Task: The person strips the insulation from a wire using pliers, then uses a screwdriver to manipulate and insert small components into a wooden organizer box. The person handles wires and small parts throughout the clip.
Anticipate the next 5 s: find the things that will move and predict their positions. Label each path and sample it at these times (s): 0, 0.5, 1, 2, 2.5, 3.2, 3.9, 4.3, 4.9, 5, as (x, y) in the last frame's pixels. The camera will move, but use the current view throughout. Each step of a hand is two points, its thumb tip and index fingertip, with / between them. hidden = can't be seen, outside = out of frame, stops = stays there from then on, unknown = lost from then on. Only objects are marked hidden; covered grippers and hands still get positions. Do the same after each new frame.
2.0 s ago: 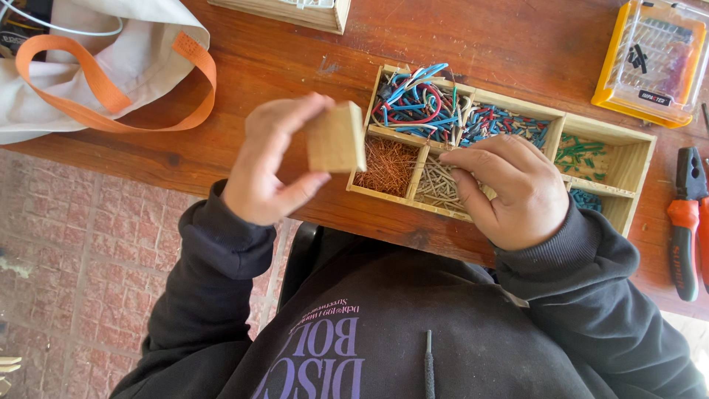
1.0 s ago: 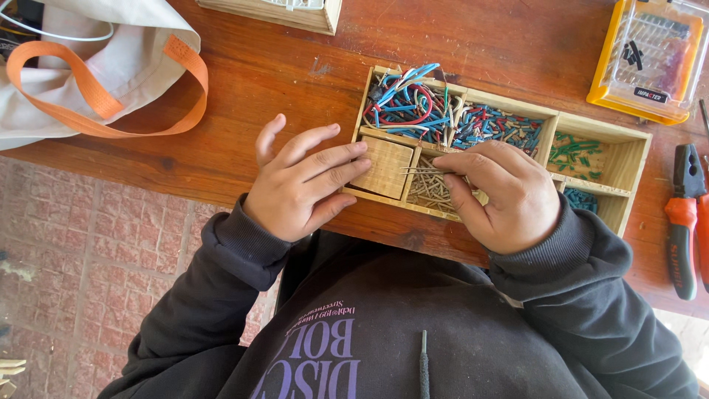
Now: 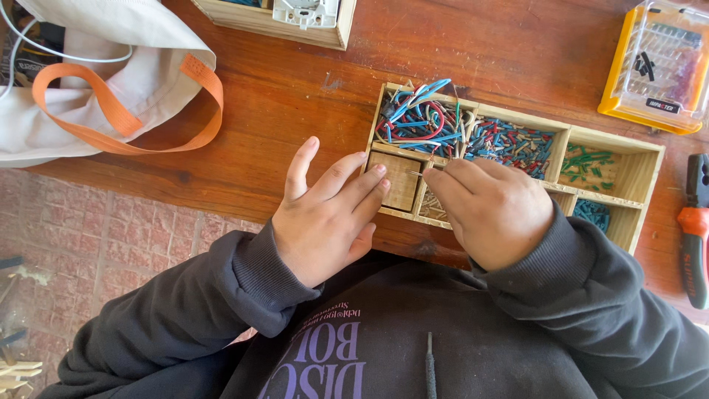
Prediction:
square wooden block: (395, 182) (392, 182) (394, 190) (308, 148) (324, 130) (341, 129) stops
metal tweezers: (419, 174) (424, 178) (430, 182) (573, 176) (637, 199) (559, 164) (553, 157) (487, 200) (465, 207) (466, 208)
left hand: (367, 219)/(385, 184) (370, 208)/(378, 182) (396, 215)/(416, 159) (301, 169)/(280, 121) (324, 154)/(296, 113) (330, 148)/(313, 115) (317, 143)/(313, 122) (440, 197)/(443, 187) (396, 176)/(390, 182) (393, 176)/(387, 182)
right hand: (450, 190)/(430, 177) (442, 182)/(452, 197) (452, 180)/(434, 175) (600, 181)/(599, 172) (615, 200)/(625, 188) (547, 160)/(544, 156) (569, 159)/(566, 157) (509, 216)/(509, 209) (458, 213)/(464, 197) (452, 210)/(474, 200)

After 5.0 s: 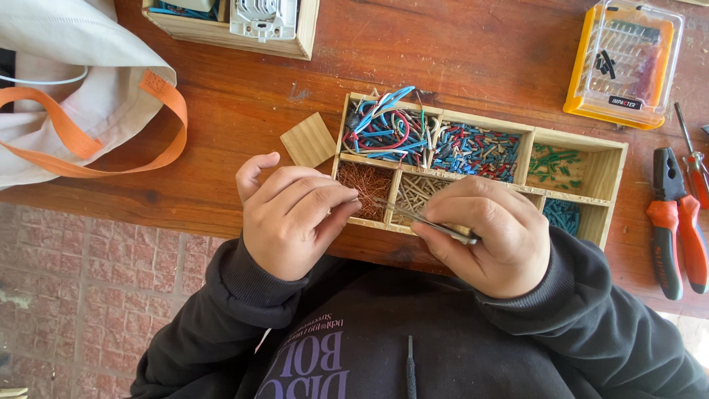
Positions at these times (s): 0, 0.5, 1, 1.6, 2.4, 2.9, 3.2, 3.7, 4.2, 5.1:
metal tweezers: (427, 221) (416, 222) (423, 206) (375, 207) (368, 197) (368, 189) (367, 194) (371, 197) (396, 207) (497, 178)
left hand: (356, 189)/(350, 196) (353, 193)/(348, 207) (349, 191)/(342, 200) (364, 202)/(352, 210) (367, 199)/(351, 202) (358, 202)/(341, 210) (358, 203)/(349, 203) (353, 201)/(354, 198) (368, 208)/(363, 206) (412, 206)/(413, 210)
right hand: (414, 223)/(434, 213) (431, 232)/(413, 220) (438, 211)/(413, 195) (386, 211)/(372, 201) (389, 199)/(377, 203) (386, 194)/(377, 193) (382, 195)/(375, 189) (387, 201)/(379, 195) (406, 207)/(397, 200) (514, 181)/(499, 164)

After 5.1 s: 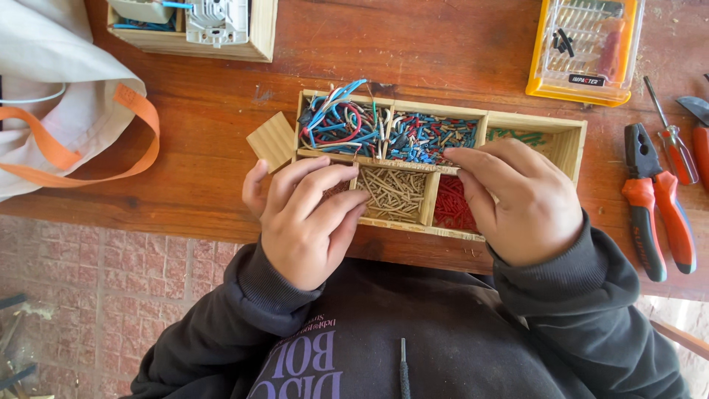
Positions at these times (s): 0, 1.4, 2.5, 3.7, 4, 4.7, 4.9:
metal tweezers: (449, 164) (516, 235) (501, 181) (462, 152) (480, 157) (573, 215) (570, 203)
left hand: (362, 196)/(365, 200) (345, 210)/(355, 200) (256, 184)/(268, 174) (246, 155)/(264, 153) (248, 157)/(264, 153) (262, 158)/(276, 156) (261, 157)/(275, 156)
right hand: (465, 165)/(449, 150) (529, 227)/(522, 222) (510, 183)/(511, 174) (471, 149)/(470, 150) (493, 153)/(492, 155) (579, 211)/(582, 208) (583, 203)/(575, 197)

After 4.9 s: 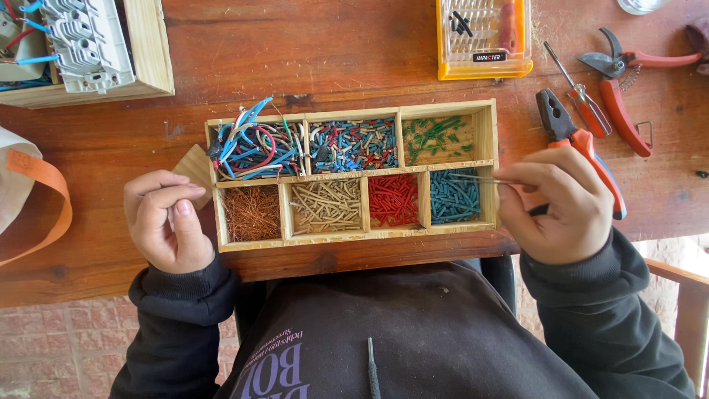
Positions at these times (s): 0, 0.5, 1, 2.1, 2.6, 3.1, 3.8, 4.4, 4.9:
metal tweezers: (496, 180) (380, 151) (385, 151) (389, 153) (370, 155) (387, 152) (532, 192) (501, 167) (434, 131)
left hand: (178, 199)/(198, 192) (183, 196)/(205, 190) (184, 196)/(205, 190) (186, 195)/(208, 191) stops
right hand: (508, 177)/(499, 173) (387, 148)/(386, 147) (397, 145)/(395, 147) (398, 148)/(396, 146) (387, 144)/(382, 153) (401, 143)/(395, 152) (538, 175)/(528, 175) (488, 168)/(494, 162) (435, 125)/(437, 119)

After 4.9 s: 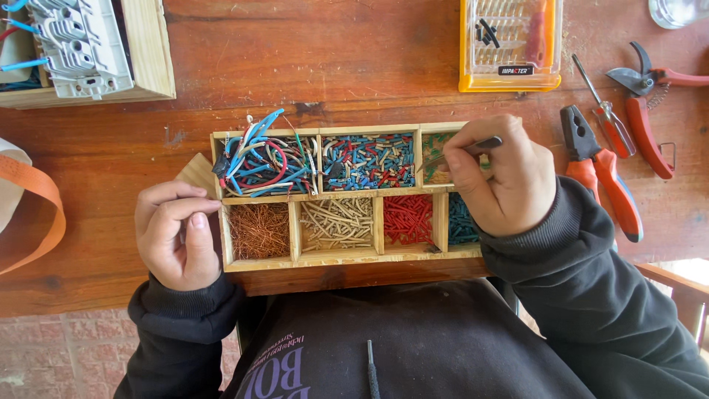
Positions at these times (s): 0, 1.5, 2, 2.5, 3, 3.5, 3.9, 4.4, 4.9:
metal tweezers: (456, 153) (464, 129) (397, 207) (424, 180) (413, 181) (434, 172) (358, 237) (334, 235) (354, 222)
short blue wire piece: hidden hidden hidden hidden hidden hidden (308, 263) (266, 268) (239, 253)
left hand: (195, 213)/(215, 205) (196, 212)/(219, 204) (194, 211)/(217, 203) (194, 212)/(217, 204) (195, 210)/(217, 205) (183, 219)/(208, 210) (252, 294)/(251, 264) (249, 283)/(252, 277) (245, 252)/(233, 266)
right hand: (457, 147)/(460, 141) (465, 112)/(472, 114) (393, 212)/(397, 201) (414, 178)/(406, 178) (404, 177)/(397, 177) (414, 175)/(414, 173) (370, 236)/(363, 228) (338, 245)/(335, 235) (373, 220)/(350, 195)

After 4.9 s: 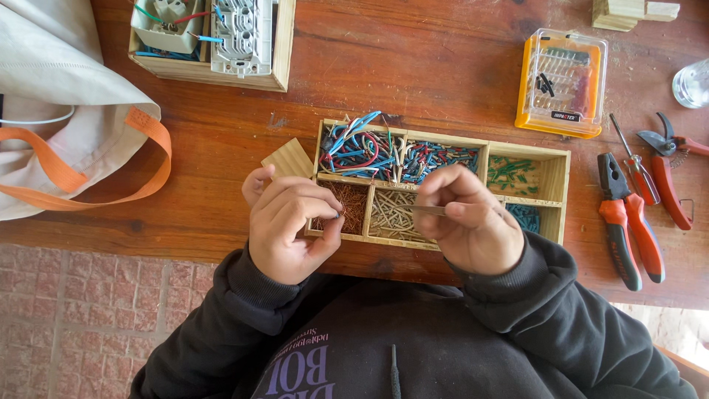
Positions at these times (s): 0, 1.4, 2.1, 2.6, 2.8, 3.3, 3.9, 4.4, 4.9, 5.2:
metal tweezers: (430, 209) (408, 235) (408, 235) (401, 250) (397, 253) (408, 240) (412, 240) (406, 246) (407, 232) (404, 239)
short blue wire piece: (340, 213) (354, 221) (355, 222) (354, 221) (354, 220) (353, 219) hidden hidden (353, 213) hidden
left hand: (345, 213)/(333, 223) (356, 213)/(353, 219) (353, 215)/(352, 222) (351, 211)/(351, 223) (348, 209)/(349, 224) (352, 208)/(354, 211) (357, 205)/(356, 213) (354, 209)/(355, 215) (361, 208)/(350, 199) (356, 205)/(353, 212)
right hand: (448, 210)/(430, 187) (373, 234)/(392, 233) (373, 234)/(391, 233) (370, 238)/(383, 240) (366, 238)/(375, 241) (374, 235)/(387, 230) (386, 233)/(400, 237) (376, 237)/(386, 242) (377, 224)/(392, 230) (376, 231)/(385, 236)

